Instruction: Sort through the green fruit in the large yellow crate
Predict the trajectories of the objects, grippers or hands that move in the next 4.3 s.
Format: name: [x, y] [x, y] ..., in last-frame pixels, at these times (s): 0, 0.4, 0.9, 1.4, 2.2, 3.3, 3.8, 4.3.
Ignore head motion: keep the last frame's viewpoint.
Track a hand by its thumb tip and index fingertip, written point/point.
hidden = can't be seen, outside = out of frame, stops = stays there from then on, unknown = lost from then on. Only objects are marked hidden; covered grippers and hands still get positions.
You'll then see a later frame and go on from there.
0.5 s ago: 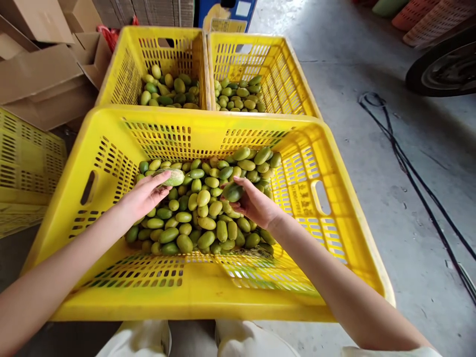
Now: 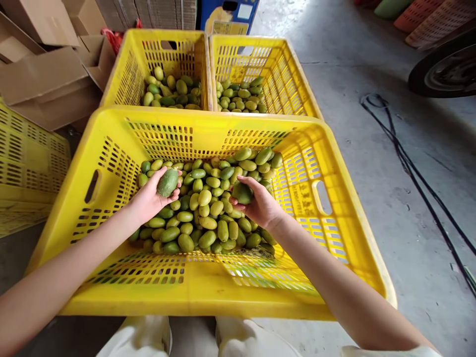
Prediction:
green fruit with rough brown scarring: [167, 182] [165, 180] [152, 177] [158, 172] [162, 180] [160, 172] [171, 171] [162, 181]
smooth green fruit with pointed tip: [242, 193] [237, 184] [249, 181] [243, 178] [231, 182] [242, 178] [254, 178] [243, 185]
left hand: [168, 168]/[178, 173] [163, 170]/[166, 172] [145, 162]/[155, 167] [155, 165]/[161, 159] [159, 159]/[168, 170] [155, 158]/[166, 162] [170, 163]/[169, 167] [171, 172]/[166, 170]
right hand: [233, 176]/[240, 184] [238, 174]/[236, 174] [248, 167]/[244, 173] [245, 168]/[242, 166] [234, 168]/[228, 170] [245, 162]/[238, 167] [255, 156]/[245, 171] [242, 169]/[238, 173]

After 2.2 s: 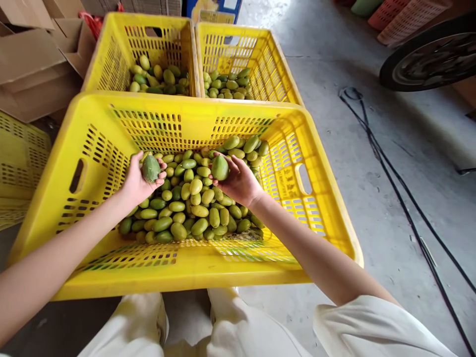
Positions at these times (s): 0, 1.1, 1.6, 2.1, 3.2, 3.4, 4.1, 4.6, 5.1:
green fruit with rough brown scarring: [151, 169] [149, 160] [160, 159] [151, 168] [151, 162] [150, 167] [161, 160] [151, 165] [148, 166]
smooth green fruit with pointed tip: [219, 168] [230, 163] [241, 163] [231, 169] [222, 169] [235, 168] [225, 162] [234, 174] [228, 167]
left hand: [147, 147]/[157, 157] [143, 147]/[155, 149] [159, 151]/[158, 154] [160, 158]/[155, 157] [148, 151]/[155, 150] [154, 149]/[154, 155] [158, 147]/[163, 150] stops
right hand: [222, 153]/[216, 156] [233, 147]/[226, 153] [241, 141]/[232, 157] [230, 154]/[226, 158] [226, 152]/[220, 156] [227, 150]/[227, 157] [227, 152]/[226, 155] [224, 155]/[226, 159] [226, 153]/[222, 155]

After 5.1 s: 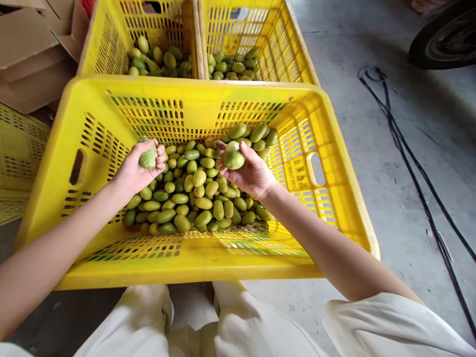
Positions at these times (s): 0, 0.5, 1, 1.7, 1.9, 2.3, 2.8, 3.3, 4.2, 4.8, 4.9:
green fruit with rough brown scarring: [148, 156] [144, 157] [145, 159] [139, 136] [137, 135] [154, 142] [143, 146] [149, 146] [142, 151] [160, 144] [156, 147]
smooth green fruit with pointed tip: [234, 157] [232, 156] [243, 159] [246, 151] [249, 146] [210, 170] [229, 158] [246, 157] [254, 152] [248, 146] [250, 147]
left hand: [158, 136]/[152, 141] [147, 134]/[150, 143] [155, 134]/[144, 142] [136, 117]/[137, 122] [133, 114]/[137, 119] [147, 129]/[153, 124] [156, 134]/[150, 134] [153, 129]/[149, 131] [156, 136]/[149, 137] [158, 137]/[161, 132] [162, 138]/[161, 136]
right hand: [232, 141]/[227, 144] [237, 142]/[232, 143] [234, 144]/[242, 145] [244, 133]/[238, 141] [254, 133]/[243, 136] [213, 162]/[214, 157] [232, 142]/[229, 143] [237, 137]/[238, 137] [245, 133]/[243, 138] stops

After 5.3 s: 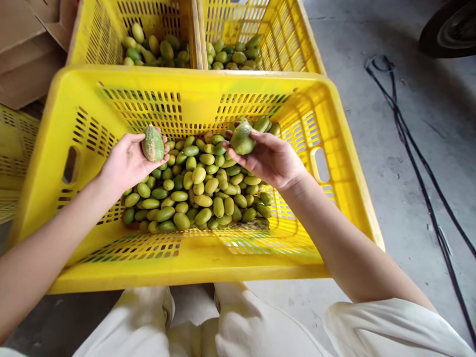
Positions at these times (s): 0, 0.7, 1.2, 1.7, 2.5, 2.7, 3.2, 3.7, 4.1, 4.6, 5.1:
green fruit with rough brown scarring: [153, 144] [139, 154] [131, 141] [132, 141] [132, 136] [131, 138] [137, 134] [134, 133] [131, 138] [135, 137] [140, 144]
smooth green fruit with pointed tip: [242, 139] [236, 149] [245, 153] [234, 153] [240, 157] [238, 158] [227, 152] [233, 150] [237, 155] [231, 154] [239, 156]
left hand: [152, 131]/[156, 129] [156, 133]/[146, 139] [124, 119]/[136, 124] [145, 134]/[137, 127] [145, 127]/[141, 119] [145, 129]/[136, 125] [134, 119]/[138, 122] [126, 115]/[129, 115] [147, 131]/[140, 128] [132, 119]/[136, 118] [153, 143]/[142, 125]
right hand: [247, 128]/[241, 129] [237, 136]/[232, 132] [237, 133]/[234, 141] [228, 146]/[230, 142] [229, 142]/[231, 145] [226, 152]/[231, 147] [223, 149]/[224, 147] [227, 149]/[228, 143] [220, 154]/[227, 149] [229, 152]/[219, 144] [224, 152]/[222, 145]

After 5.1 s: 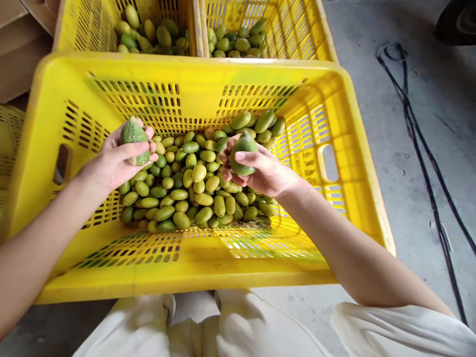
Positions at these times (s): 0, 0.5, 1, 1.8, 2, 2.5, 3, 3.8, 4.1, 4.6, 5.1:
green fruit with rough brown scarring: [135, 142] [137, 140] [135, 141] [145, 134] [148, 134] [133, 144] [132, 127] [138, 140] [129, 136] [134, 160] [157, 155]
smooth green fruit with pointed tip: [243, 155] [231, 150] [243, 150] [242, 139] [253, 142] [241, 152] [239, 149] [242, 146] [248, 150] [245, 161] [233, 163]
left hand: [149, 141]/[136, 121] [131, 116]/[136, 116] [135, 122]/[142, 121] [134, 118]/[146, 123] [139, 124]/[144, 124] [128, 126]/[140, 119] [128, 117]/[123, 113] [133, 126]/[135, 128] [120, 106]/[133, 119] [146, 135]/[140, 145] [157, 142]/[159, 137]
right hand: [227, 151]/[224, 143] [229, 145]/[223, 139] [227, 150]/[229, 142] [251, 118]/[238, 133] [256, 112]/[238, 131] [243, 130]/[231, 131] [242, 128]/[232, 136] [246, 130]/[239, 131] [247, 123]/[237, 135] [237, 136]/[240, 148] [233, 139]/[227, 136]

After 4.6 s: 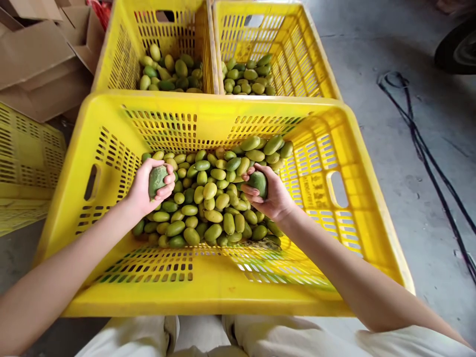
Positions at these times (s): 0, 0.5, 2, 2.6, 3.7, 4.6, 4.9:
green fruit with rough brown scarring: [157, 181] [178, 178] [152, 179] hidden hidden hidden hidden
smooth green fruit with pointed tip: [257, 184] [247, 188] hidden hidden hidden hidden hidden
yellow-green oval fruit: hidden hidden hidden hidden hidden [153, 182] [164, 174]
left hand: [168, 159]/[163, 168] [179, 166]/[180, 162] [150, 167]/[153, 167] unknown
right hand: [250, 162]/[252, 172] [248, 167]/[241, 162] [155, 97]/[161, 97] [158, 123]/[156, 104] [257, 182]/[256, 185] [263, 216]/[254, 206] [249, 200]/[249, 185]

